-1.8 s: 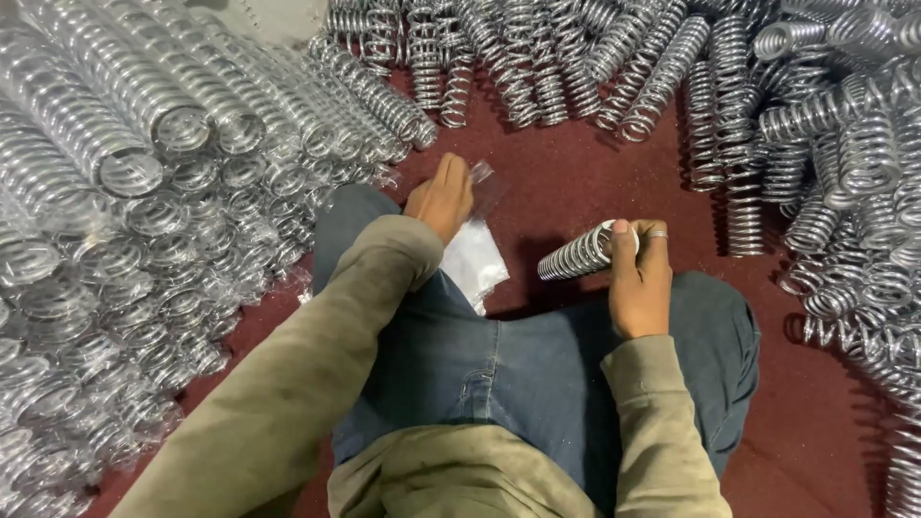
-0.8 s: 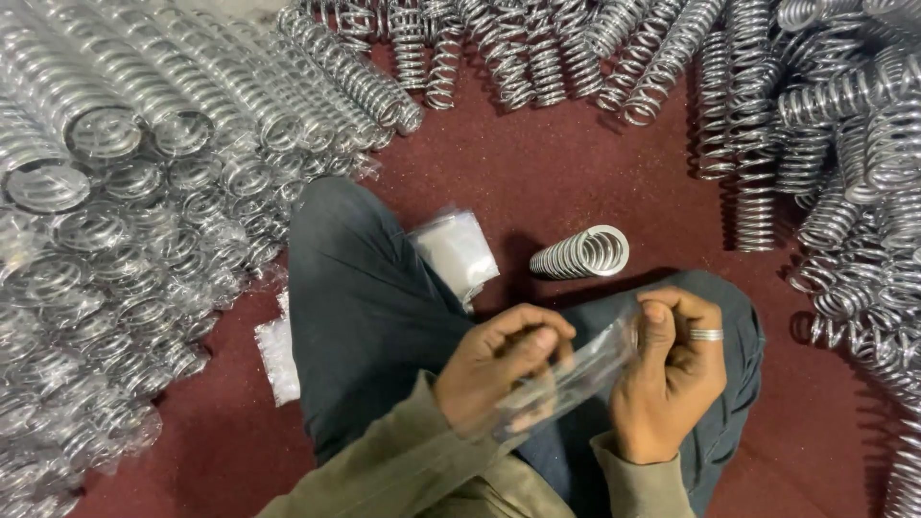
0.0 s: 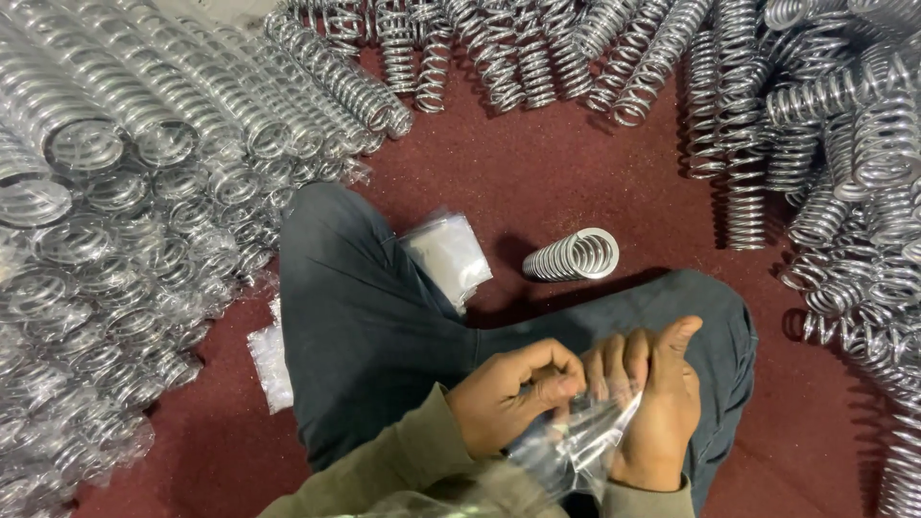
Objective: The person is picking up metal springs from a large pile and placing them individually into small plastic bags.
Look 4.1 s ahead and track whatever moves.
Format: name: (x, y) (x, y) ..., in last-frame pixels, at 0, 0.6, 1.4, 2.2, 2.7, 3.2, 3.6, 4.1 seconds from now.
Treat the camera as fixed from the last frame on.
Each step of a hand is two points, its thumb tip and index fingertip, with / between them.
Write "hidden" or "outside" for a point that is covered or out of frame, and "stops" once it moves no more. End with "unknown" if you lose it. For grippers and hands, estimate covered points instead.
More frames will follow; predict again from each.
chrome coil spring: (573, 256) (573, 256) (569, 260) (571, 269) (549, 242) (551, 324) (520, 318) (485, 294)
clear plastic bag: (578, 439) (532, 342) (582, 260) (590, 257) (550, 240) (552, 323) (518, 314) (486, 288)
left hand: (578, 380)/(574, 392) (571, 237)/(569, 247) (524, 241)/(525, 254) (555, 283)/(548, 241) (539, 296)/(519, 251) (571, 320)/(578, 321) (578, 353)/(595, 353) (465, 323)/(489, 294)
right hand: (697, 318)/(642, 391) (620, 248)/(617, 258) (565, 256)/(576, 249) (573, 293)/(572, 282) (548, 301)/(555, 253) (543, 340)/(553, 336) (579, 355)/(575, 289) (513, 365)/(494, 308)

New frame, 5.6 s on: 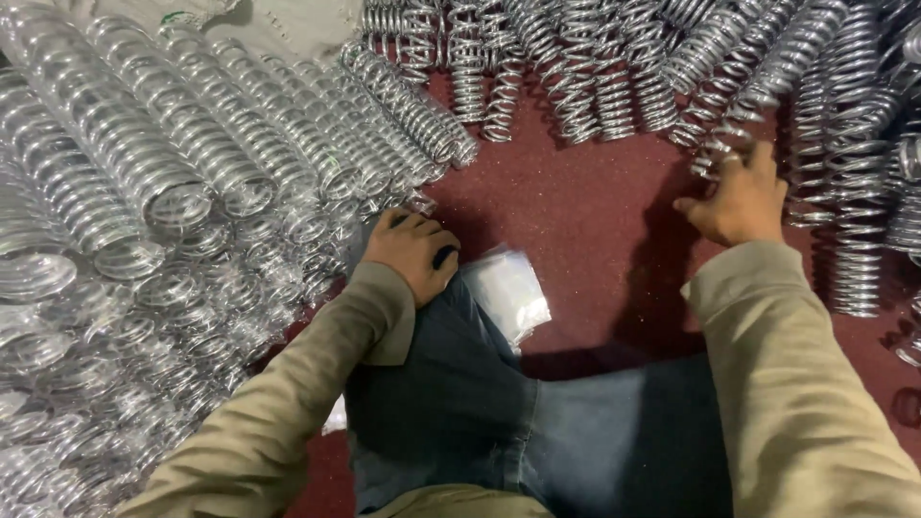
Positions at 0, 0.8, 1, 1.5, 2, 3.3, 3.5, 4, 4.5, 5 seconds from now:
chrome coil spring: (766, 89) (624, 308) (592, 335) (618, 317) (619, 314) (619, 314) (618, 302) (613, 300) (609, 298) (612, 314)
clear plastic bag: hidden hidden (497, 263) (521, 319) (599, 506) (615, 364) (600, 326) (599, 319) (636, 270) (628, 300)
left hand: (457, 250)/(451, 249) (478, 251)/(477, 240) (471, 240)/(470, 240) (480, 305)/(503, 296) (557, 412)/(613, 416) (586, 279)/(594, 276) (575, 274)/(573, 279) (575, 273)/(575, 280) (554, 285)/(545, 292) (587, 335)/(583, 288)
right hand: (678, 206)/(717, 166) (626, 275)/(667, 304) (579, 308)/(631, 327) (593, 316)/(665, 309) (703, 451)/(674, 456) (633, 292)/(630, 294) (616, 296)/(611, 295) (631, 337)/(663, 261) (694, 291)/(695, 306) (599, 335)/(607, 303)

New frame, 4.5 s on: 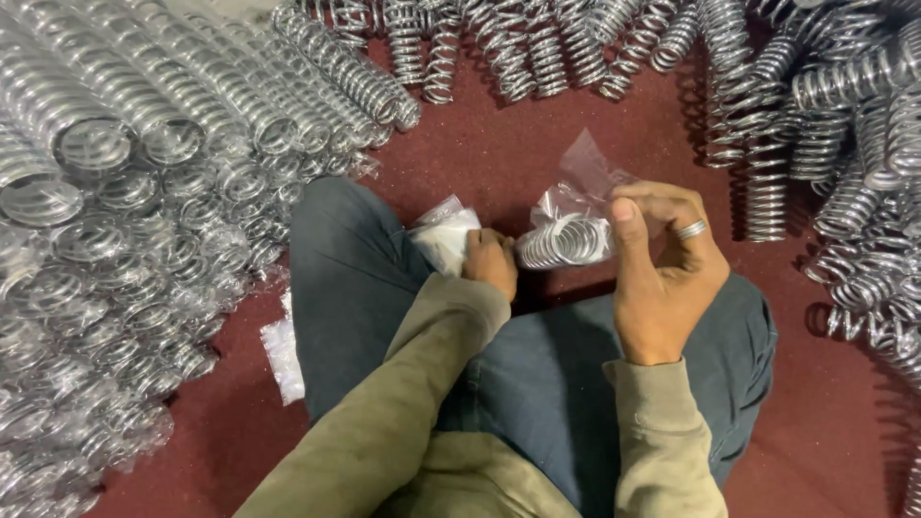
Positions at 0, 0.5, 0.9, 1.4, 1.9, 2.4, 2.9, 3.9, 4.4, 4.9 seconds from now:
chrome coil spring: (558, 243) (561, 255) (534, 211) (544, 271) (554, 298) (147, 280) outside outside stops
clear plastic bag: (578, 209) (576, 245) (536, 201) (547, 268) (555, 292) (157, 257) outside outside stops
chrome coil spring: (344, 65) (344, 65) (344, 65) (344, 65) (344, 65) (344, 65) (344, 65) (324, 51) (345, 59) (525, 230)
left hand: (507, 238)/(500, 247) (540, 278)/(533, 233) (547, 261)/(513, 231) (559, 276)/(577, 263) (563, 359)/(535, 271) (245, 367)/(118, 272) outside (411, 187)/(398, 201) (402, 184)/(387, 202) (410, 196)/(403, 209)
right hand: (616, 192)/(619, 209) (552, 281)/(558, 250) (525, 308)/(552, 233) (527, 297)/(529, 296) (601, 325)/(568, 282) (409, 428)/(406, 360) (464, 399)/(453, 377) (387, 115)/(367, 63) (417, 104)/(401, 75) (545, 297)/(554, 220)

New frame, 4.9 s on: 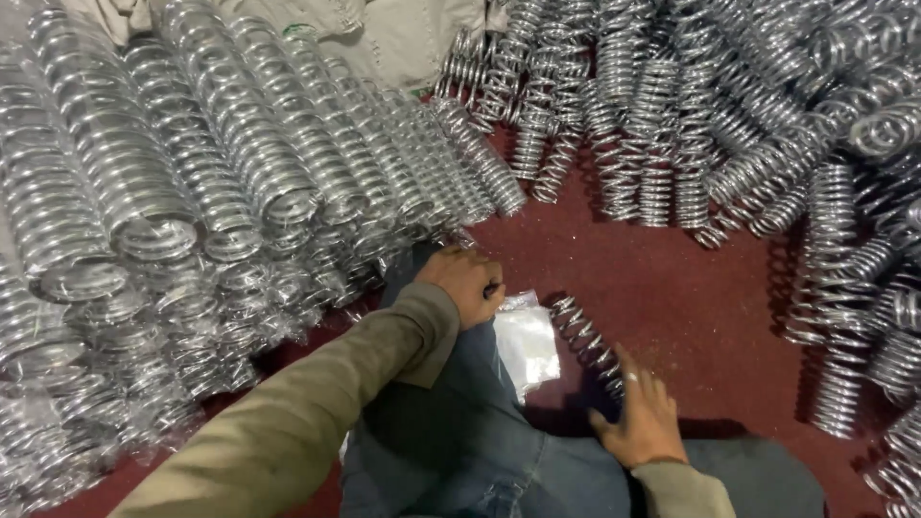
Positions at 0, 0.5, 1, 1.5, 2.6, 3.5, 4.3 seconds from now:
chrome coil spring: (590, 345) (626, 375) (631, 395) (659, 424) (659, 424) (659, 424) (617, 377)
clear plastic bag: hidden hidden (521, 288) outside outside (639, 473) (596, 381)
left hand: (498, 287)/(487, 296) (527, 327)/(519, 297) (512, 277)/(525, 268) (604, 461)/(622, 465) (615, 514)/outside (656, 369)/(657, 378) (572, 357)/(562, 353)
right hand: (592, 417)/(621, 346) (604, 395)/(627, 365) (597, 396)/(658, 358) (703, 502)/(690, 496) outside (704, 411)/(720, 408) (616, 385)/(623, 361)

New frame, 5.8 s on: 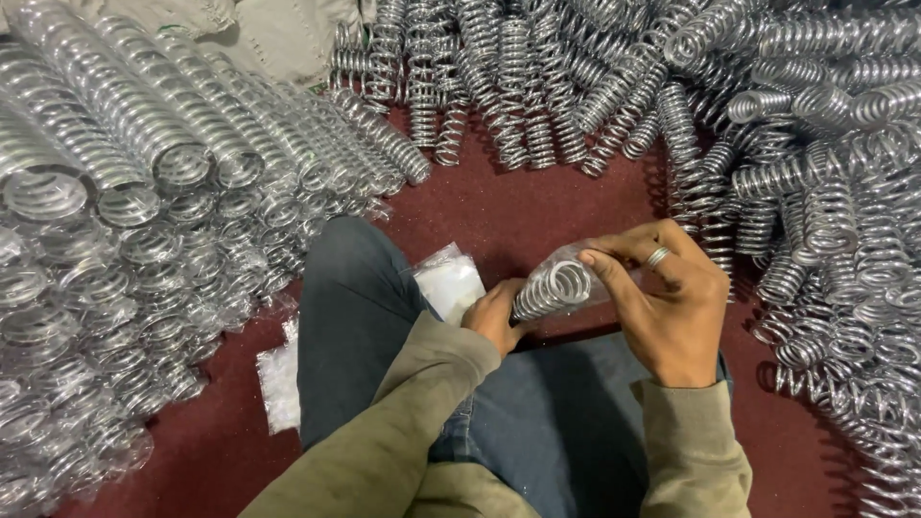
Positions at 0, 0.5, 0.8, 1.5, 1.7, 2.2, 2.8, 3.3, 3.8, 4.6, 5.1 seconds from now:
chrome coil spring: (550, 289) (547, 293) (534, 256) (546, 293) (554, 300) (524, 330) (511, 346) (442, 323) outside hidden hidden
clear plastic bag: (561, 281) (549, 291) (537, 244) (547, 293) (562, 298) (527, 331) (513, 349) (450, 320) outside hidden hidden
left hand: (526, 323)/(528, 291) (530, 321)/(524, 289) (529, 327)/(506, 293) (518, 295)/(531, 259) (526, 296)/(552, 258) (540, 357)/(546, 294) (579, 405)/(578, 391) (426, 402)/(415, 327) outside (419, 250)/(406, 253) (416, 233)/(401, 241)
right hand: (579, 250)/(587, 243) (552, 356)/(544, 325) (510, 355)/(543, 298) (579, 285)/(575, 264) (604, 286)/(602, 261) (553, 335)/(551, 324) (582, 390)/(550, 332) (471, 365)/(479, 321) (386, 455)/(383, 417) (495, 209)/(493, 178) (500, 182)/(519, 148)

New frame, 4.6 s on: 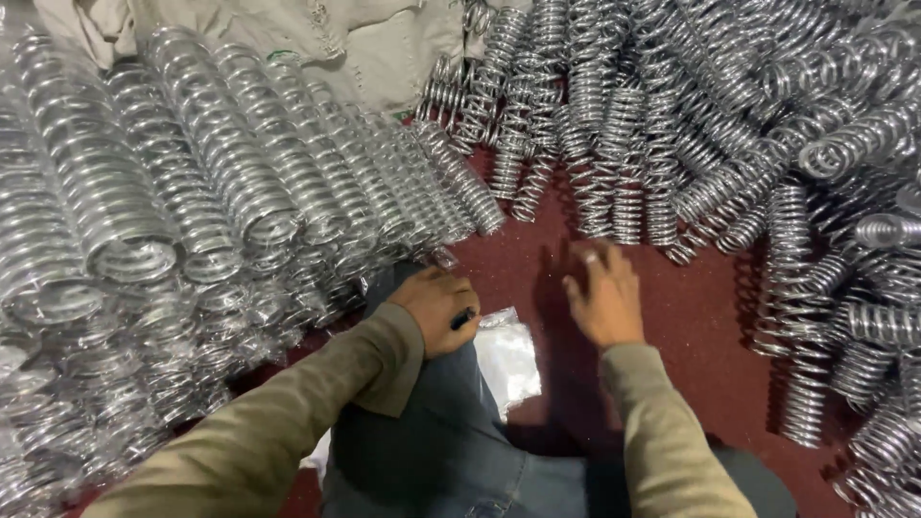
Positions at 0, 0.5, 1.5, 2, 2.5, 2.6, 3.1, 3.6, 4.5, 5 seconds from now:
chrome coil spring: (586, 176) (585, 187) (600, 410) (618, 414) (618, 414) (618, 414) (618, 414) (618, 414) (615, 394) (611, 402)
clear plastic bag: hidden hidden (504, 309) outside outside outside outside (633, 458) (614, 408) (614, 419)
left hand: (480, 317)/(466, 316) (481, 301)/(463, 305) (480, 311)/(490, 290) (521, 466)/(555, 473) (578, 514)/(584, 513) outside (564, 433)/(563, 481) (620, 370)/(615, 383) (583, 356)/(577, 368) (563, 364)/(557, 373)
right hand: (567, 285)/(571, 253) (576, 256)/(605, 224) (594, 421)/(637, 385) (628, 481)/(611, 481) (634, 512)/(623, 511) (617, 510)/(610, 508) (602, 504)/(596, 512) (672, 406)/(660, 413) (630, 388)/(617, 390) (641, 408)/(635, 399)

